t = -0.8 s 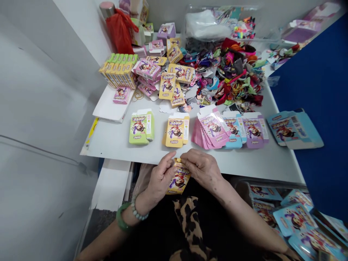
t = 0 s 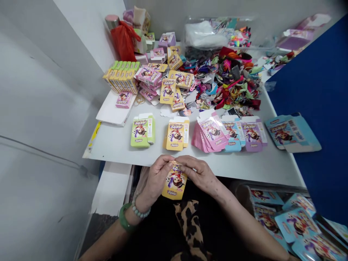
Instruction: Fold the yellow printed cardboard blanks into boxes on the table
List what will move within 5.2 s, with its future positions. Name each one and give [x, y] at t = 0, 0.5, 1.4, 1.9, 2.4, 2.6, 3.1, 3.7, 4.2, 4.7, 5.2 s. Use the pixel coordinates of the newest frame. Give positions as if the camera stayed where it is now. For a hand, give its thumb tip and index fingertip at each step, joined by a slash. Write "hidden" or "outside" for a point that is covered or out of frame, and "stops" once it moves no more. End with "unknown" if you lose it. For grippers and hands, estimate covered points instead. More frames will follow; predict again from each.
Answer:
yellow printed cardboard box: [175, 181] [170, 176] hidden hidden hidden hidden hidden hidden hidden hidden hidden
yellow printed cardboard box: [177, 133] [177, 133] [177, 133] [176, 133] [172, 159] [170, 174] [177, 198] [180, 175] [182, 184] [180, 195] [177, 187]
left hand: [174, 165]/[173, 163] [162, 154]/[162, 156] [168, 149]/[165, 141] [173, 144]/[170, 139] [167, 145]/[167, 143] [168, 154]/[180, 154] [175, 167]/[182, 159] [169, 156]/[163, 145] [172, 165]/[169, 148] [175, 172]/[168, 168] [176, 171]/[169, 168]
right hand: [179, 168]/[171, 167] [174, 166]/[173, 156] [183, 144]/[181, 133] [176, 147]/[177, 135] [180, 150]/[178, 142] [177, 159]/[173, 154] [172, 167]/[174, 168] [181, 156]/[180, 145] [182, 163]/[179, 153] [178, 169]/[180, 167] [181, 170]/[181, 156]

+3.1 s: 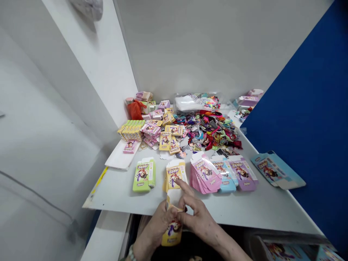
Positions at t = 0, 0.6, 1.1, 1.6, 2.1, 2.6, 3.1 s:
yellow printed cardboard box: [173, 221] [177, 207] [178, 215] [177, 227] [176, 220] [178, 218] [181, 219]
left hand: [176, 206]/[184, 200] [172, 196]/[166, 186] [175, 206]/[171, 188] [177, 214]/[171, 211] [179, 214]/[173, 211] [183, 216]/[180, 205] [185, 219]/[182, 202]
right hand: [175, 209]/[177, 210] [182, 196]/[181, 185] [184, 204]/[181, 193] [181, 212]/[183, 210] [183, 212]/[183, 197] [183, 211]/[184, 213] [187, 209]/[185, 213]

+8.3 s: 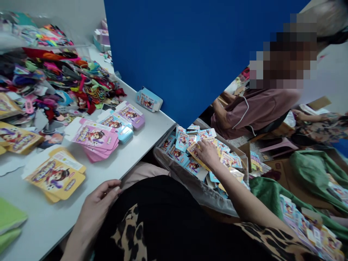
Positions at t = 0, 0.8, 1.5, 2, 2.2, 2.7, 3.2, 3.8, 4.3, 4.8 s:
yellow printed cardboard box: [55, 174] [55, 174] [55, 174] [55, 174] [55, 174] [55, 174] [55, 174] [54, 189] [31, 203] [54, 223]
stack of pink cardboard blanks: [95, 138] [95, 138] [95, 138] [95, 138] [95, 138] [88, 147] [93, 149] [94, 153] stops
left hand: [122, 186]/[119, 184] [119, 189]/[117, 187] [90, 202]/[94, 197] [48, 199]/[50, 191] [49, 200]/[38, 192] [56, 197]/[34, 197] [53, 197]/[30, 194] [48, 201]/[43, 192] [30, 211]/[13, 215] [47, 213]/[45, 203]
right hand: [193, 148]/[194, 143] [176, 151]/[174, 144] [151, 164]/[146, 163] [77, 194]/[71, 180] [76, 200]/[63, 183] [86, 168]/[76, 154] [88, 158]/[96, 143] [76, 187]/[72, 173] [56, 202]/[55, 181] [97, 163]/[92, 149]

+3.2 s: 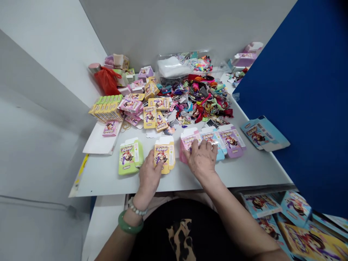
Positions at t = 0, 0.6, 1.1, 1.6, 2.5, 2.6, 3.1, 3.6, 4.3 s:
yellow printed cardboard box: [164, 155] [163, 155] [157, 158] [158, 177] [158, 180] [158, 180] [158, 194] [165, 184] [168, 202]
left hand: [161, 159]/[155, 149] [158, 159]/[158, 152] [155, 162]/[150, 157] [158, 168]/[159, 161] [152, 170]/[167, 164] [148, 168]/[165, 162] [158, 181]/[170, 172] [162, 178]/[160, 169] [166, 190]/[161, 191]
right hand: [185, 149]/[195, 141] [171, 163]/[173, 152] [163, 166]/[168, 152] [187, 157]/[190, 144] [188, 147]/[193, 137] [188, 147]/[192, 138] [161, 184]/[160, 182] [167, 175]/[166, 172] [171, 188]/[174, 183]

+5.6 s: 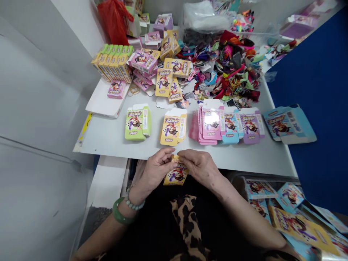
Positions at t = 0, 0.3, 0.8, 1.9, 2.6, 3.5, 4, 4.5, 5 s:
yellow printed cardboard box: [176, 171] [177, 172] [179, 170] [177, 172] [192, 167] hidden hidden hidden hidden
yellow printed cardboard box: [173, 128] [173, 128] [173, 128] [173, 128] [173, 128] [173, 128] [173, 127] [170, 130] [172, 153]
left hand: [178, 164]/[175, 150] [179, 165]/[177, 152] [179, 165]/[179, 151] [179, 165]/[179, 152] [189, 153]/[183, 151] [174, 150]/[174, 150] [164, 133]/[166, 128] [167, 131]/[165, 130] [164, 139]/[181, 138]
right hand: [182, 158]/[179, 164] [183, 164]/[176, 166] [182, 161]/[178, 159] [185, 160]/[182, 164] [198, 156]/[191, 150] [248, 172]/[242, 170] [174, 140]/[177, 128] [175, 139]/[175, 126] [180, 152]/[175, 136]

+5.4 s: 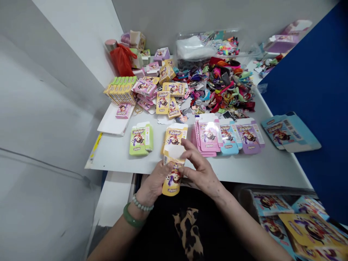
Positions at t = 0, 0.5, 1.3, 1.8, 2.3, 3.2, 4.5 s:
yellow printed cardboard box: [173, 175] [176, 166] [178, 175] [179, 183] [180, 183] [183, 185] [209, 181]
left hand: [174, 164]/[181, 160] [170, 162]/[163, 153] [174, 173]/[169, 157] [178, 176]/[172, 175] [180, 174]/[182, 171] [184, 177]/[185, 168] [186, 163]/[187, 159]
right hand: [179, 166]/[181, 160] [181, 161]/[183, 150] [183, 170]/[181, 158] [183, 174]/[184, 165] [184, 172]/[186, 177] [189, 171]/[180, 174] [218, 174]/[208, 170]

